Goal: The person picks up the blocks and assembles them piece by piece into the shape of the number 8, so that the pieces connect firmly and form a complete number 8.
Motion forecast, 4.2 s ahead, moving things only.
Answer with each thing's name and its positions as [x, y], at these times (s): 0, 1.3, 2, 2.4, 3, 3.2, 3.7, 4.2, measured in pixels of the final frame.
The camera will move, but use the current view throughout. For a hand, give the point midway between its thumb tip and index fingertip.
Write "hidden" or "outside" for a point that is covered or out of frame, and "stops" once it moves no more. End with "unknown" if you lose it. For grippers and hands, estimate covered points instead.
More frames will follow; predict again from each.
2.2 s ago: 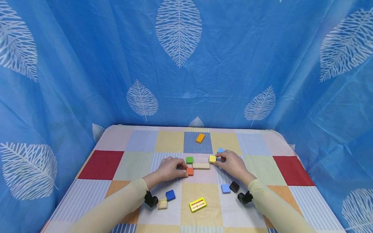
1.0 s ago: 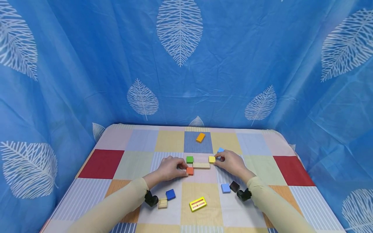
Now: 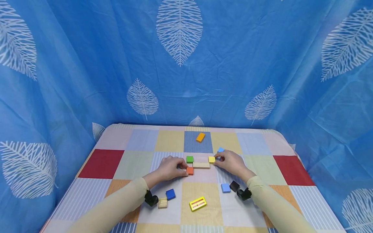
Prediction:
right hand: [215, 162] [215, 162] [217, 161] [220, 159] [223, 159] [224, 159] [225, 165] [228, 171]

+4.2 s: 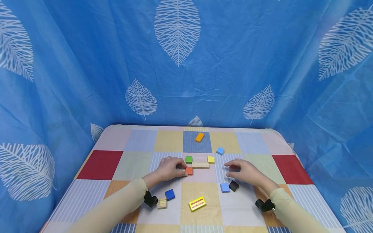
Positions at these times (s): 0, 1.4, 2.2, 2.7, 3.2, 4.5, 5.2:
right hand: [227, 171] [236, 186] [238, 188] stops

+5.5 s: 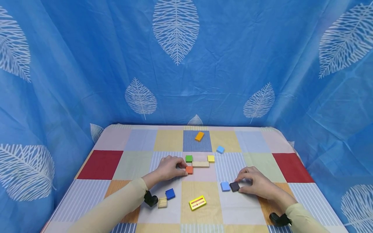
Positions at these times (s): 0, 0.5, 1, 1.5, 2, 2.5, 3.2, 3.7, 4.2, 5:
black square block: [234, 186] [236, 183] [235, 178] [226, 173] [217, 172] [215, 172] stops
right hand: [239, 188] [240, 185] [239, 180] [231, 175] [222, 173] [218, 173] stops

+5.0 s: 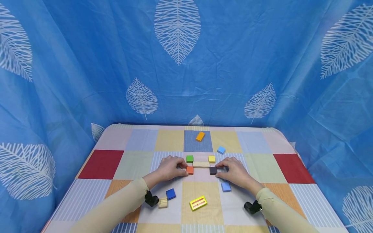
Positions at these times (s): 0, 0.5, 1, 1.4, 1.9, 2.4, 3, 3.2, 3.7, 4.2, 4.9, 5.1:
right hand: [217, 172] [218, 171] [223, 170] [224, 175] [228, 184] [229, 188] stops

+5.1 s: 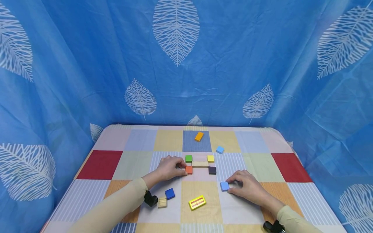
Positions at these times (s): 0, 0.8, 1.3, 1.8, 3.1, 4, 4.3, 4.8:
light blue square block: [224, 186] [217, 182] [214, 180] [212, 179] stops
right hand: [228, 188] [221, 184] [217, 182] stops

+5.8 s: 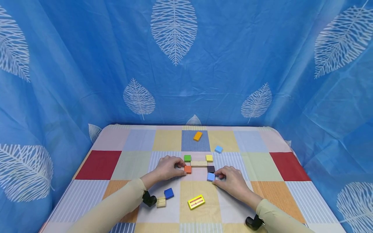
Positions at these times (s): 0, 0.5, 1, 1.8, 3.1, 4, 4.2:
left hand: [186, 171] [186, 169] [177, 170] [162, 201] [159, 206] stops

